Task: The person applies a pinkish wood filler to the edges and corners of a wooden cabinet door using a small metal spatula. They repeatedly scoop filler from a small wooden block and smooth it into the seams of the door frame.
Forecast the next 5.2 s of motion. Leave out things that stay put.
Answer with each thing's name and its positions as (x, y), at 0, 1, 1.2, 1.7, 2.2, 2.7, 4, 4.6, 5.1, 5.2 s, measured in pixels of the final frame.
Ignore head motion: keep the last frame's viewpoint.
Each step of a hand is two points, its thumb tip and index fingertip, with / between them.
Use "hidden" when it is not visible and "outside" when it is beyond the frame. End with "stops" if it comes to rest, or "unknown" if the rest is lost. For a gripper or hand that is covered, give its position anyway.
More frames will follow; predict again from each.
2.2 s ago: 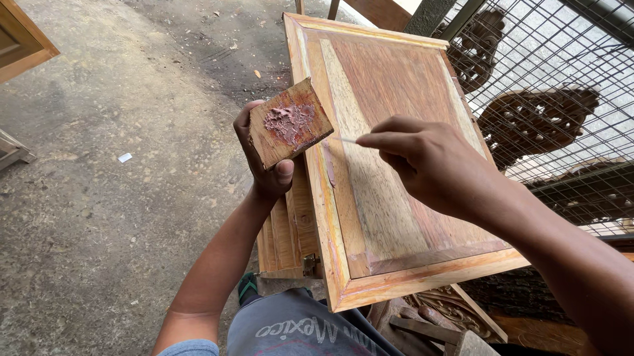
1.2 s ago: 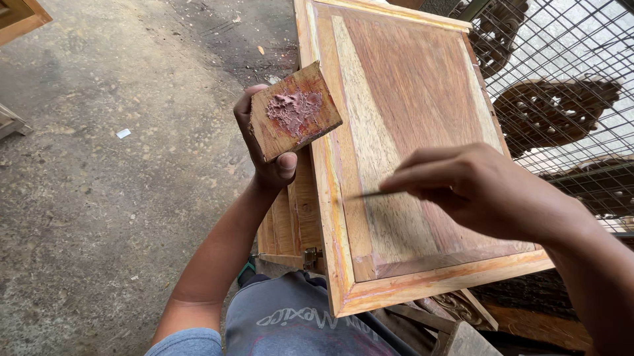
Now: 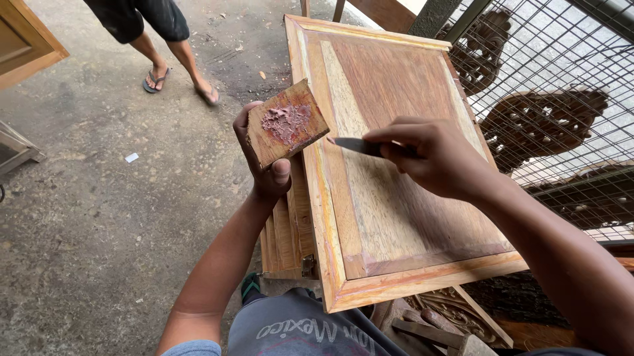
small metal spatula: (365, 147) (367, 172) (365, 187) (348, 203) (351, 201) (368, 211) (365, 227) (368, 240) (372, 192) (361, 182)
right hand: (384, 157)/(364, 147) (383, 177)/(364, 165) (384, 200)/(369, 183) (380, 240)/(353, 210) (390, 229)/(361, 204) (412, 241)/(373, 213) (414, 256)/(370, 229) (424, 271)/(375, 242) (407, 216)/(377, 192) (393, 203)/(366, 183)

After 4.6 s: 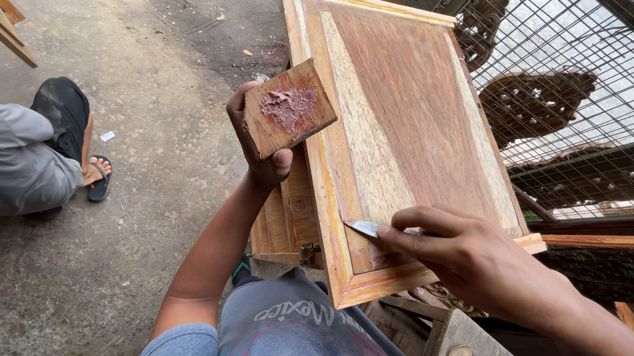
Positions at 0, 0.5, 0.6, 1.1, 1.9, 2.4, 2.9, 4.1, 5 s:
small metal spatula: (371, 228) (377, 179) (367, 168) (364, 196) (369, 161) (369, 174) (380, 228) (377, 220) (430, 262)
right hand: (428, 259)/(380, 231) (414, 205)/(384, 180) (400, 191)/(373, 169) (417, 211)/(374, 194) (393, 171)/(375, 155) (386, 181)/(364, 169) (398, 220)/(373, 207) (395, 214)/(372, 200) (454, 272)/(450, 246)

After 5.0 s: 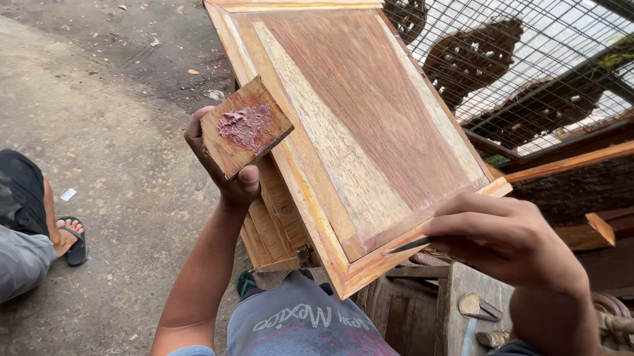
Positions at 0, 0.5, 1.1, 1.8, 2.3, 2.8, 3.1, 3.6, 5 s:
small wooden block with pink filler: (245, 127) (196, 161) (219, 285) (245, 298) (238, 314) (215, 292) (222, 214) (277, 172) (286, 174)
small metal spatula: (416, 243) (458, 300) (381, 274) (291, 315) (262, 322) (337, 326) (449, 290) (385, 219) (363, 232)
left hand: (250, 175)/(205, 113) (194, 203)/(165, 150) (244, 307)/(186, 288) (262, 319)/(215, 302) (257, 334)/(209, 323) (242, 313)/(181, 296) (243, 260)/(184, 211) (295, 215)/(233, 160) (295, 222)/(242, 153)
right hand: (440, 247)/(431, 224) (455, 295)/(454, 289) (389, 282)/(387, 277) (301, 325)/(297, 312) (274, 333)/(270, 321) (345, 334)/(343, 323) (454, 297)/(459, 287) (405, 236)/(393, 214) (404, 260)/(370, 234)

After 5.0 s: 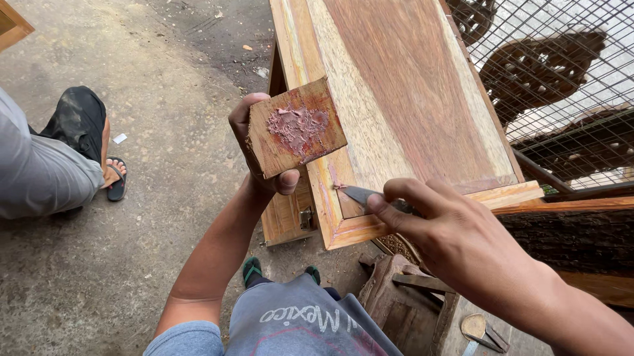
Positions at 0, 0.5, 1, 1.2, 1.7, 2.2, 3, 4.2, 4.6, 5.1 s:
small metal spatula: (363, 196) (365, 192) (358, 182) (361, 200) (367, 206) (368, 186) (371, 207) (364, 208) (396, 210) (369, 210)
right hand: (401, 233)/(368, 199) (400, 224)/(380, 195) (405, 209)/(370, 181) (405, 229)/(370, 203) (423, 245)/(387, 206) (416, 220)/(381, 187) (416, 239)/(387, 207) (405, 241)/(376, 208) (430, 243)/(399, 213) (420, 244)/(380, 213)

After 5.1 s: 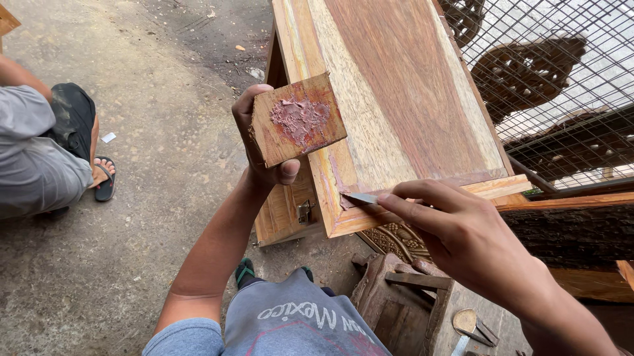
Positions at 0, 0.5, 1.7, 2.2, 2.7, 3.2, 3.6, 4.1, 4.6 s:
small metal spatula: (366, 198) (372, 213) (348, 157) (355, 182) (368, 204) (364, 151) (354, 143) (370, 212) (375, 159)
right hand: (415, 231)/(377, 199) (419, 236)/(379, 207) (400, 176)/(356, 157) (402, 195)/(360, 180) (411, 221)/(382, 198) (380, 155)/(361, 142) (375, 146)/(357, 134) (396, 216)/(372, 198) (397, 168)/(383, 153)

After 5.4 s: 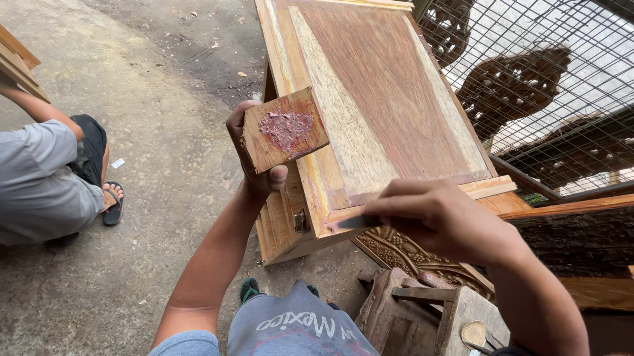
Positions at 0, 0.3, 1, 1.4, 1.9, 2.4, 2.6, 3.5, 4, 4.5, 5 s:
small wooden block with pink filler: (285, 130) (284, 125) (215, 150) (174, 249) (191, 247) (227, 207) (233, 207) (205, 194) (218, 184) (208, 198) (213, 193)
small metal spatula: (360, 222) (366, 238) (447, 250) (441, 240) (459, 235) (526, 205) (526, 215) (541, 245) (543, 260) (499, 323) (310, 260)
wooden cabinet with shelves: (371, 119) (371, 119) (371, 119) (371, 119) (371, 119) (370, 150) (370, 145) (376, 170) (384, 175) (368, 170) (337, 196)
left hand: (283, 171)/(251, 105) (281, 168)/(248, 103) (217, 187)/(197, 143) (172, 268)/(179, 259) (193, 278)/(189, 241) (232, 239)/(239, 199) (240, 234)/(248, 201) (219, 202)/(211, 183) (232, 200)/(207, 185) (216, 209)/(213, 185) (193, 212)/(238, 192)
right hand: (384, 223)/(364, 204) (397, 246)/(379, 227) (454, 258)/(447, 249) (448, 243)/(442, 236) (469, 230)/(464, 223) (499, 202)/(504, 194) (501, 202)/(507, 196) (508, 231)/(519, 211) (508, 249)/(520, 230) (488, 317)/(492, 291) (314, 256)/(308, 255)

